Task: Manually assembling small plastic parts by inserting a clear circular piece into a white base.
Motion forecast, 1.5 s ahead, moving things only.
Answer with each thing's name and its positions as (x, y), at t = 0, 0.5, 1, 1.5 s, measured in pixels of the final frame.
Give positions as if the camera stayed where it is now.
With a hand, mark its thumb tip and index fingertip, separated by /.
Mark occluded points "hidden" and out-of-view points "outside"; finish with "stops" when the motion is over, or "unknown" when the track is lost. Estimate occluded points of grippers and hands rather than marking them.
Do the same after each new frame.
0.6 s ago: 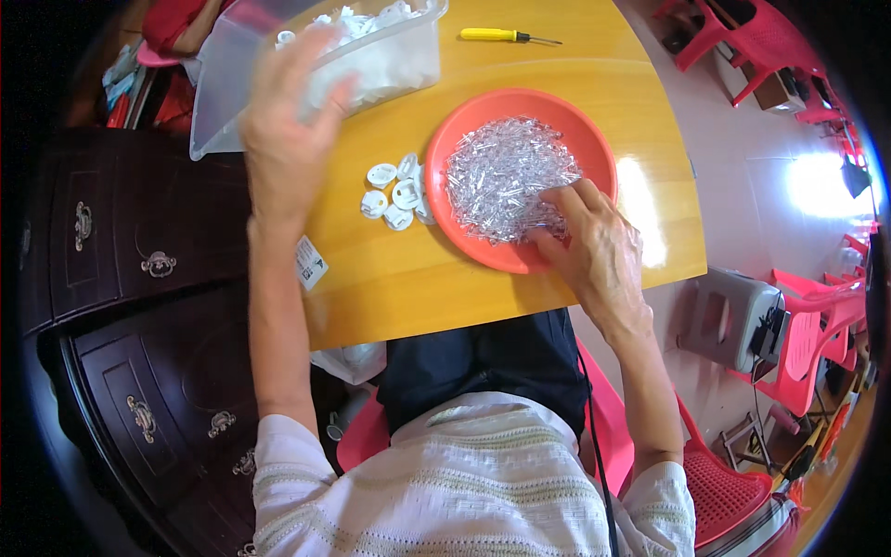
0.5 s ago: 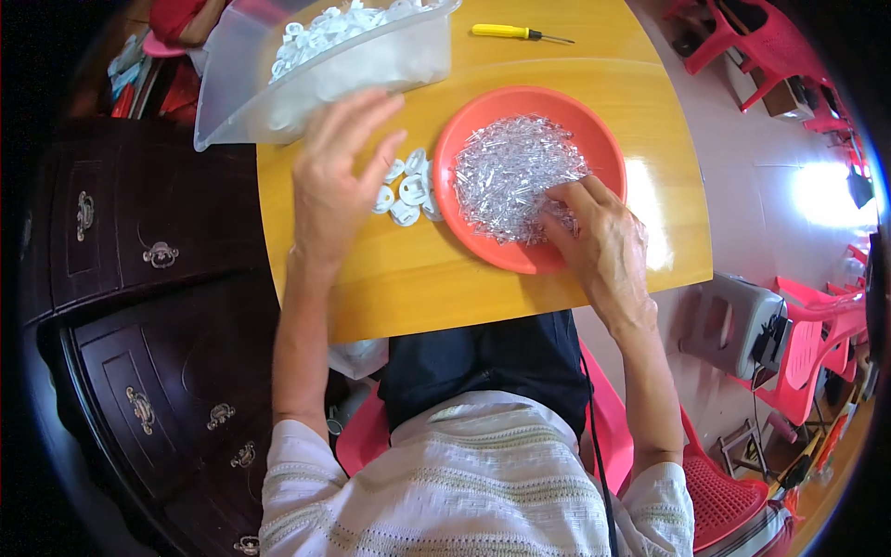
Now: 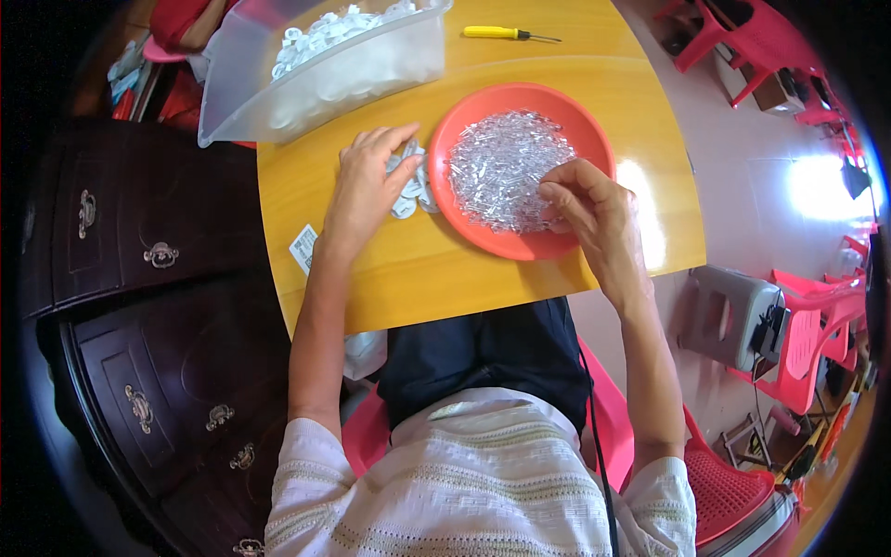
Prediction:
white round plastic base: (412, 150) (419, 195) (457, 257) (491, 314)
small clear plastic piece: hidden (529, 238) (503, 318) (502, 301)
left hand: (416, 158)/(412, 129) (419, 208)/(412, 169) (489, 321)/(495, 304) (485, 306)/(486, 297)
right hand: (551, 190)/(549, 190) (544, 236)/(540, 213) (516, 320)/(512, 299) (513, 317)/(515, 309)

